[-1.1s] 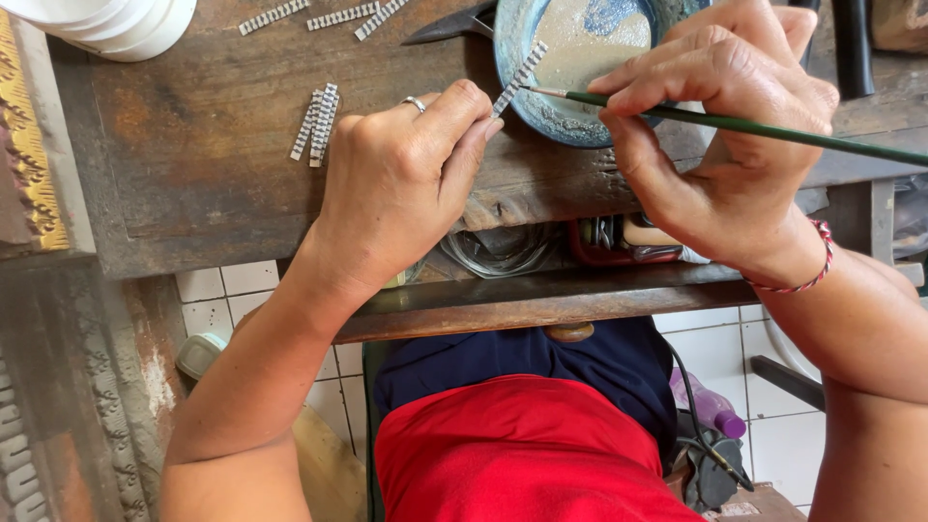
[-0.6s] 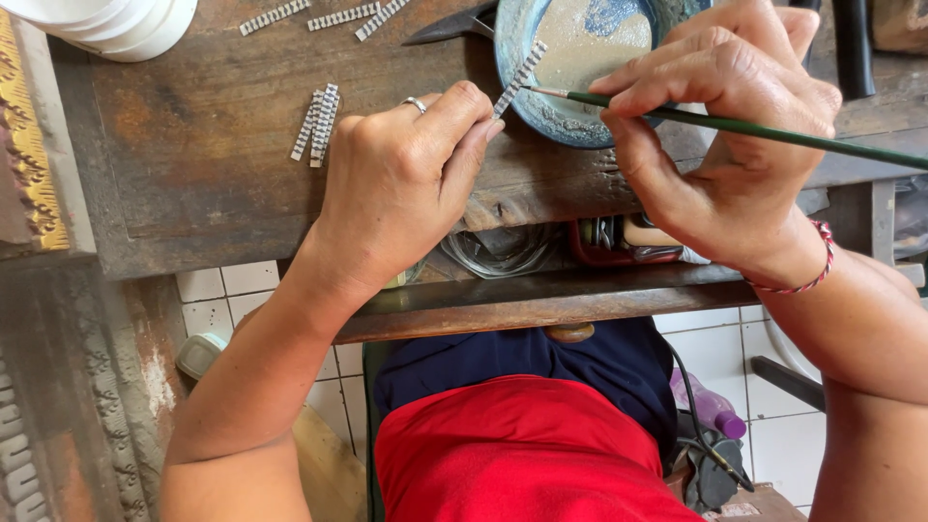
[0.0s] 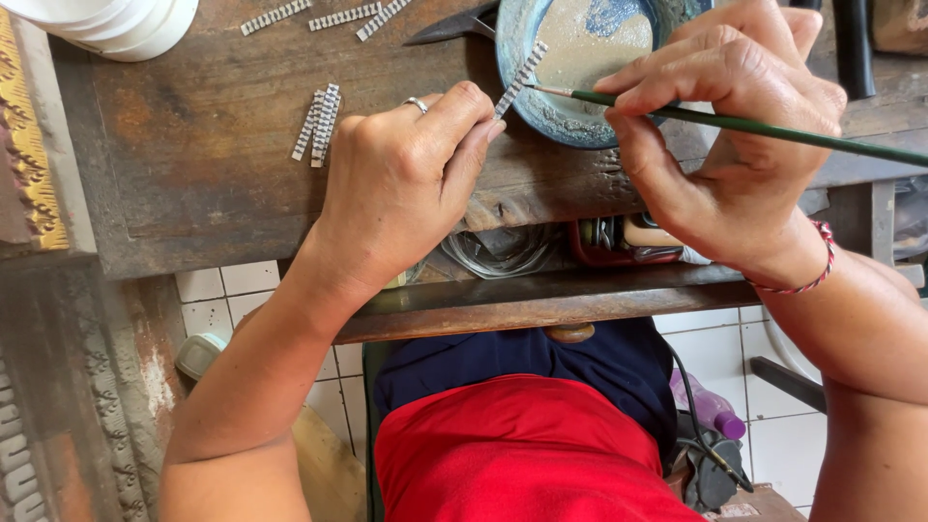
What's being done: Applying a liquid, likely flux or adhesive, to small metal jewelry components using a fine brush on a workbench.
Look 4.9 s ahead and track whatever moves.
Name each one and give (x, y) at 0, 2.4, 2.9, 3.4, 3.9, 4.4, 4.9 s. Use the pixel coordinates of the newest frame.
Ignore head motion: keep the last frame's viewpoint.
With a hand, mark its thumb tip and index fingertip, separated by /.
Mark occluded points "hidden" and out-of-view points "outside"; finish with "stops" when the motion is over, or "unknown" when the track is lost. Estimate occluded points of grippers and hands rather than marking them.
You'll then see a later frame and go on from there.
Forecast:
green fine paintbrush: (732, 123) (715, 1) outside outside outside (721, 149) (718, 162)
right hand: (626, 89)/(634, 119) outside outside/(722, 6) outside/(706, 10) outside (621, 106)/(637, 133) (607, 115)/(617, 136)

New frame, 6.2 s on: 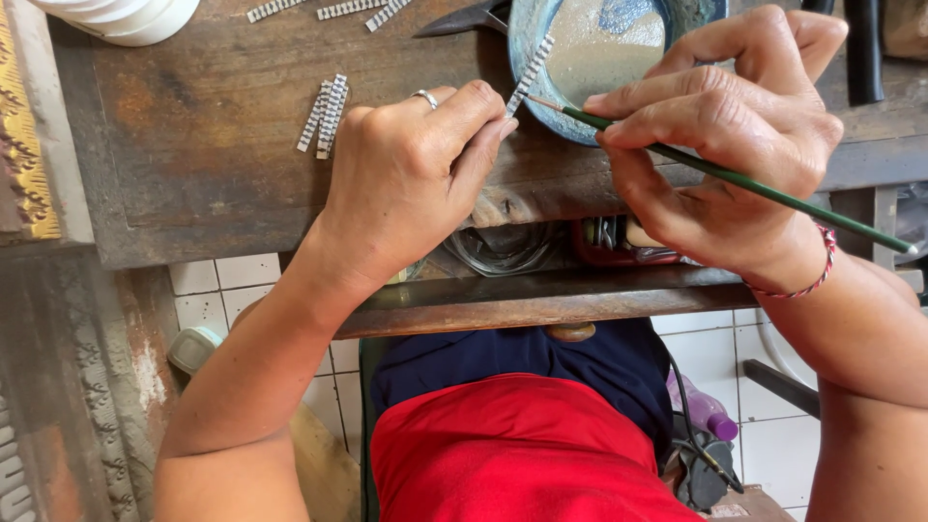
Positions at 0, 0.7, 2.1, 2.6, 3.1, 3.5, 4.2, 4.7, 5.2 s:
green fine paintbrush: (721, 173) (721, 174) hidden hidden hidden (732, 141) (726, 163) (722, 173) (723, 176)

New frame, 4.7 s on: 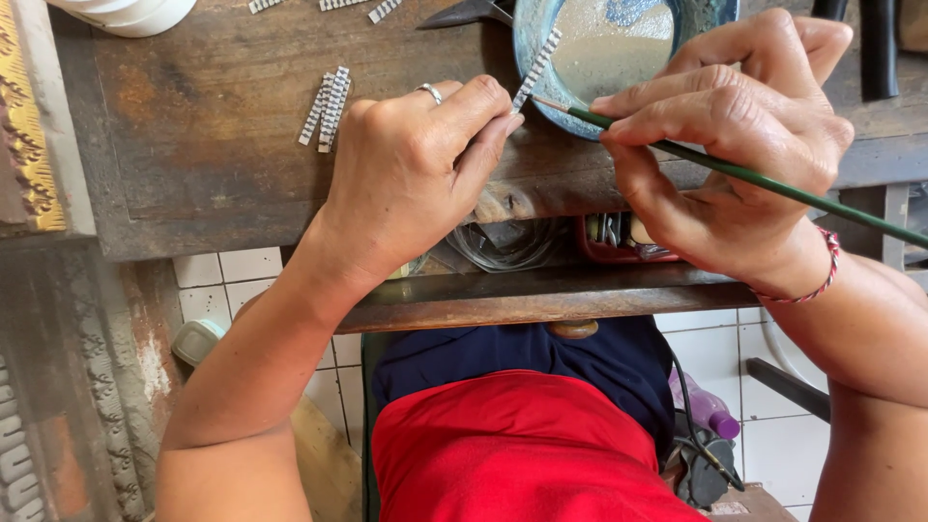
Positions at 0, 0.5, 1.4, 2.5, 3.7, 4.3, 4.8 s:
green fine paintbrush: (729, 170) (730, 172) (730, 168) (733, 167) (726, 161) (826, 12) (819, 2)
right hand: (619, 112)/(616, 131) (622, 115)/(611, 132) (627, 113)/(616, 133) (628, 115)/(615, 138) (623, 112)/(619, 130) (768, 28)/outside unknown

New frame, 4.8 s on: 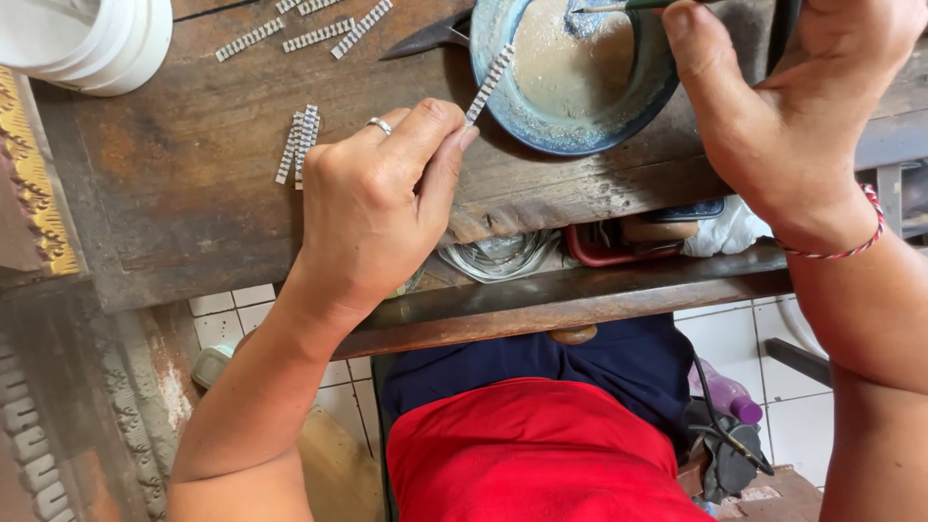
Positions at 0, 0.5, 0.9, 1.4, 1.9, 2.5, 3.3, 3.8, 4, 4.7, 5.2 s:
green fine paintbrush: (767, 1) outside outside outside outside (706, 123) (687, 159) (686, 158) (685, 158) (693, 159) (694, 156)

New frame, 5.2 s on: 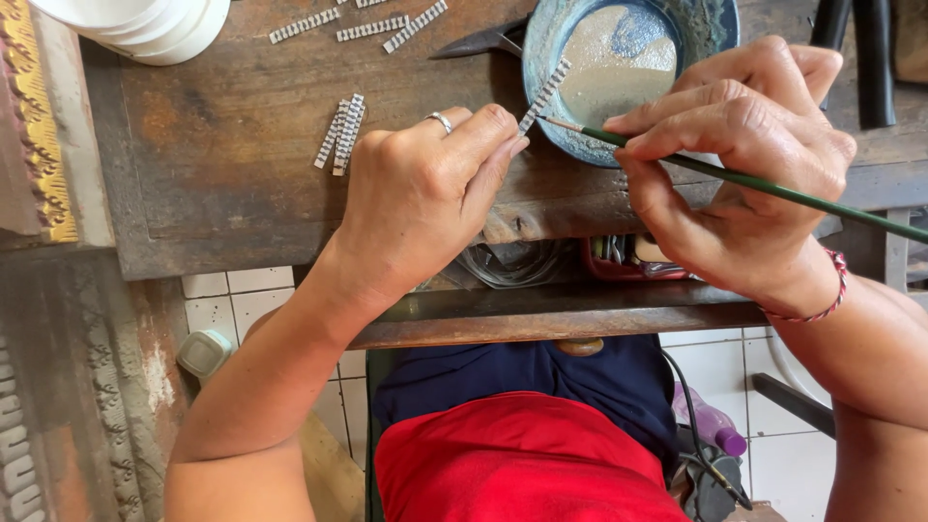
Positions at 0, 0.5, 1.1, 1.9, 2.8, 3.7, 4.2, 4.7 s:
green fine paintbrush: (737, 177) (738, 175) (741, 147) (730, 152) (730, 152) (714, 73) (707, 35) (786, 37)
right hand: (630, 132)/(636, 153) (634, 130)/(645, 155) (647, 120)/(665, 146) stops

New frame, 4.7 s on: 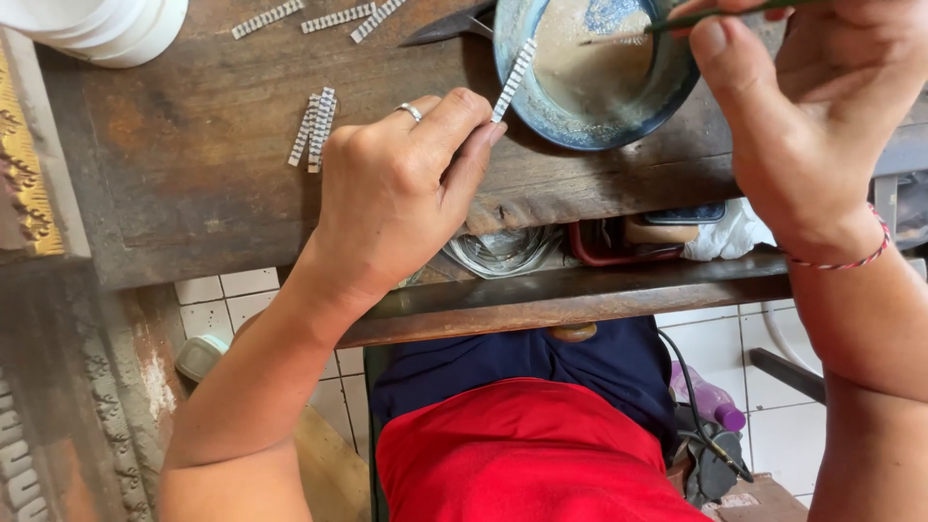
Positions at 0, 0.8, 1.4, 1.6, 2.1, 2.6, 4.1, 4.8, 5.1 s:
green fine paintbrush: (761, 6) (720, 173) (714, 173) (713, 173) (714, 172) (719, 174) outside (773, 4) (770, 4)
right hand: (692, 35)/(738, 25) (599, 127)/(605, 148) (595, 123)/(596, 148) (595, 125)/(597, 147) (599, 126)/(595, 150) (606, 128)/(597, 149) (779, 7)/outside (696, 7)/(722, 9) (701, 5)/(718, 8)

